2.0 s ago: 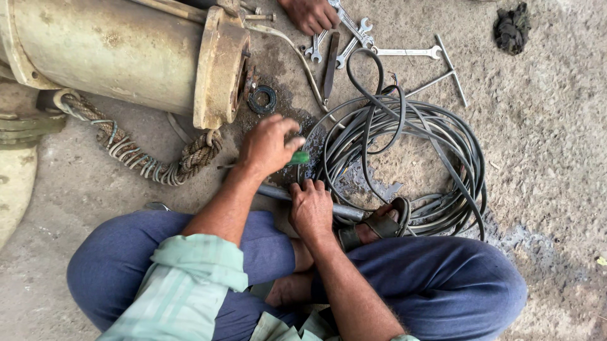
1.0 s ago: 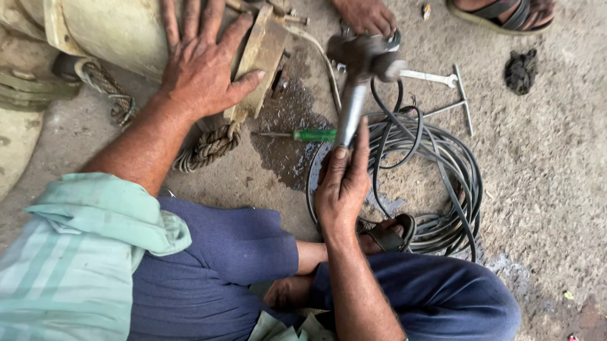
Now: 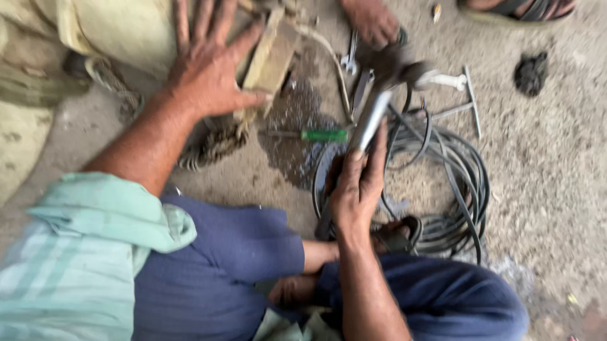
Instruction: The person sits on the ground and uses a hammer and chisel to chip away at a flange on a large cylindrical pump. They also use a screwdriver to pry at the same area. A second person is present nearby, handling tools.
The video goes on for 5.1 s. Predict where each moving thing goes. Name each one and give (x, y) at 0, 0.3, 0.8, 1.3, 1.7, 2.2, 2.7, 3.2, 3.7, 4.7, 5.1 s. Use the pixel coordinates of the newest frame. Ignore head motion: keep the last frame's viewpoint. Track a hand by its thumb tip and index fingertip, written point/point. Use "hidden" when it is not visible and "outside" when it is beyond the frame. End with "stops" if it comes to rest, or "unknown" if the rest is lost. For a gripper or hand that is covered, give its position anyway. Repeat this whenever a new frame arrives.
ball-peen hammer with steel handle: (370, 118) (326, 119) (301, 173) (237, 175) (243, 179) (243, 179) (243, 179) (243, 179) (243, 179) (279, 151) (278, 148)
left hand: (264, 103)/(261, 23) (263, 105)/(260, 20) (260, 105)/(257, 25) (265, 107)/(268, 20) (278, 66)/outside (244, 63)/(243, 7) (244, 64)/(243, 11) (242, 62)/(242, 9) (244, 62)/(243, 9) (362, 123)/(357, 101) (372, 116)/(352, 102)
right hand: (352, 155)/(376, 129) (322, 147)/(339, 120) (332, 143)/(337, 128) (249, 167)/(254, 162) (272, 152)/(283, 145) (276, 110)/(295, 62) (285, 96)/(299, 61) (269, 106)/(288, 57) (274, 103)/(294, 56) (265, 207)/(285, 181) (270, 211)/(266, 195)

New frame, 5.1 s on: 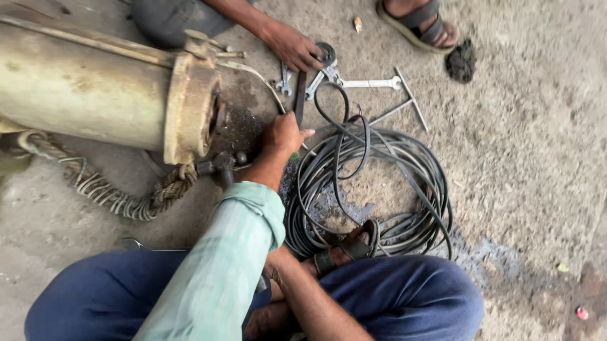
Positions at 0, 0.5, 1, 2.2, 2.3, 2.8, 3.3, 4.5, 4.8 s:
ball-peen hammer with steel handle: (228, 180) (247, 217) (256, 208) (268, 147) (264, 153) (251, 156) (273, 162) (262, 159) (286, 141)
flat dark steel chisel: (301, 99) (293, 111) (274, 136) (229, 128) (228, 133) (230, 134) (232, 124) (233, 134) (226, 127)
left hand: (315, 131)/(295, 121) (285, 120)/(278, 119) (280, 143)/(276, 150) (232, 146)/(228, 157) (232, 147)/(227, 157) (232, 146)/(228, 157) (231, 144)/(229, 158) (234, 145)/(228, 157) (229, 143)/(225, 154)
right hand: (229, 243)/(227, 227) (237, 236)/(245, 209) (261, 239)/(272, 217) (281, 182)/(297, 171) (278, 185)/(295, 172) (276, 175)/(282, 185) (279, 185)/(284, 186) (277, 176)/(290, 185) (293, 163)/(302, 168)

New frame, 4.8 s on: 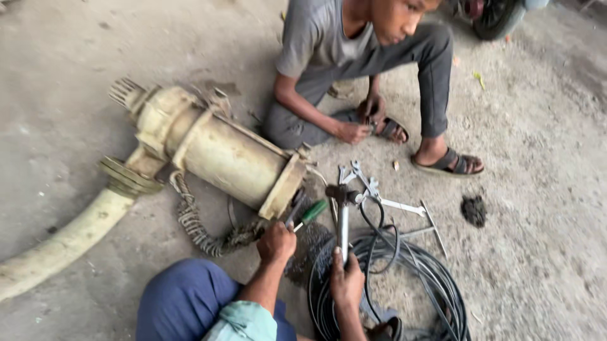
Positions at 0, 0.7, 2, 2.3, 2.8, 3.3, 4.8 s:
ball-peen hammer with steel handle: (343, 227) (324, 241) (324, 241) (324, 241) (324, 241) (333, 234) (350, 252)
flat dark steel chisel: (293, 210) (298, 228) (292, 234) (288, 234) (286, 235) (296, 220) (297, 213)
left hand: (292, 222)/(284, 230) (301, 239)/(287, 243) (301, 252)/(300, 257) (299, 253)/(299, 259) (297, 252)/(288, 260) (296, 234)/(285, 245) (294, 229)/(286, 239)
right hand: (338, 250)/(341, 258) (301, 212)/(314, 199) (291, 219)/(300, 192) (285, 218)/(299, 192) (303, 211)/(309, 187) (298, 255)/(310, 244) (331, 294)/(338, 292)

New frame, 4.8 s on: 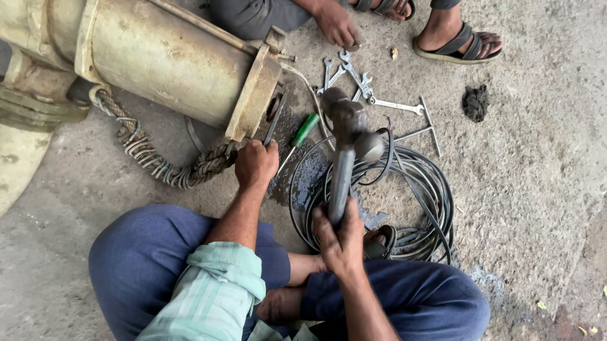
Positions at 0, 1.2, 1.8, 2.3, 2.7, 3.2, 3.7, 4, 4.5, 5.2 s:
ball-peen hammer with steel handle: (342, 170) (402, 190) (401, 185) (291, 150) (373, 171) (349, 149) (340, 111) (340, 111) (340, 111) (357, 145)
flat dark steel chisel: (274, 121) (274, 123) (276, 127) (270, 130) (276, 123) (287, 140) (272, 130) (272, 132) (275, 162) (286, 140)
small rusty metal ring: (272, 108) (272, 108) (272, 108) (272, 108) (272, 108) (272, 108) (282, 101) (279, 103) (275, 109) (274, 107)
left hand: (273, 141)/(265, 152) (273, 141)/(264, 153) (276, 143)/(265, 153) (269, 141)/(263, 152) (271, 141)/(263, 152) (278, 155)/(268, 162) (274, 151)/(267, 164) (276, 153)/(271, 165) (280, 178)/(279, 191) (285, 161)/(280, 175)
right hand: (321, 213)/(329, 210) (356, 187)/(338, 180) (369, 188)/(351, 187) (307, 170)/(302, 180) (357, 179)/(336, 173) (346, 160)/(356, 173) (277, 131)/(283, 93) (274, 130)/(275, 97) (272, 127)/(275, 105) (337, 167)/(358, 155)

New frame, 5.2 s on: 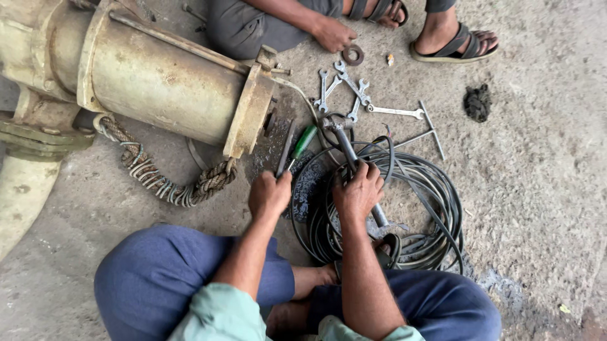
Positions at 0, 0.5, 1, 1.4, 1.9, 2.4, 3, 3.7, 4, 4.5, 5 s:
ball-peen hammer with steel handle: (349, 156) (345, 159) (305, 160) (379, 166) (363, 148) (340, 154) (350, 152) (350, 163) stops
flat dark steel chisel: (285, 152) (277, 135) (274, 134) (274, 134) (272, 133) (275, 143) (282, 148) (237, 189) (244, 195) (255, 196) (254, 195)
small rusty metal ring: (269, 122) (269, 122) (269, 122) (269, 122) (269, 122) (269, 122) (269, 122) (273, 115) (275, 115) (293, 151) (290, 198)
left hand: (285, 172)/(282, 186) (271, 155)/(266, 168) (272, 156)/(266, 166) (272, 155)/(266, 165) (271, 153)/(262, 161) (274, 162)/(265, 168) (289, 172)/(279, 182) (250, 220)/(248, 234) (256, 225)/(250, 236) (258, 220)/(253, 226) (249, 204)/(240, 194)
right hand: (338, 176)/(359, 162) (337, 177)/(341, 180) (311, 172)/(316, 177) (359, 193)/(346, 183) (354, 177)/(343, 176) (331, 169)/(337, 174) (341, 167)/(357, 157) (273, 114)/(278, 108) (275, 114)/(279, 112) (286, 143)/(283, 149) (284, 191)/(284, 194)

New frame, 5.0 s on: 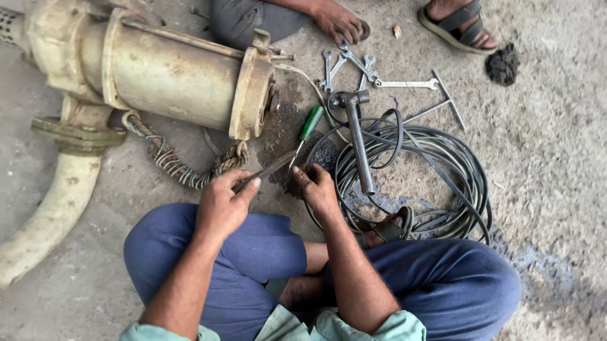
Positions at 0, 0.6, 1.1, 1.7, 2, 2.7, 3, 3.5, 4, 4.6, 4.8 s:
flat dark steel chisel: (263, 172) (214, 148) (218, 157) (225, 173) (223, 172) (220, 150) (220, 151) (224, 155) (229, 162) (251, 94) (280, 81)
left hand: (258, 180)/(250, 173) (229, 146)/(221, 145) (215, 139)/(215, 142) (223, 143)/(223, 147) (226, 144)/(224, 148) (233, 146)/(229, 147) (233, 146)/(228, 146) (241, 154)/(231, 149) (235, 162)/(238, 157) (266, 96)/(274, 81) (290, 88)/(297, 85)
right hand: (296, 170)/(297, 174) (296, 180)/(303, 180) (296, 182)/(304, 180) (297, 183)/(304, 182) (297, 183)/(303, 182) (297, 183)/(304, 183) (297, 183)/(303, 182) (296, 183)/(303, 182) (295, 183)/(302, 182) (289, 183)/(296, 179) (296, 180)/(305, 176)

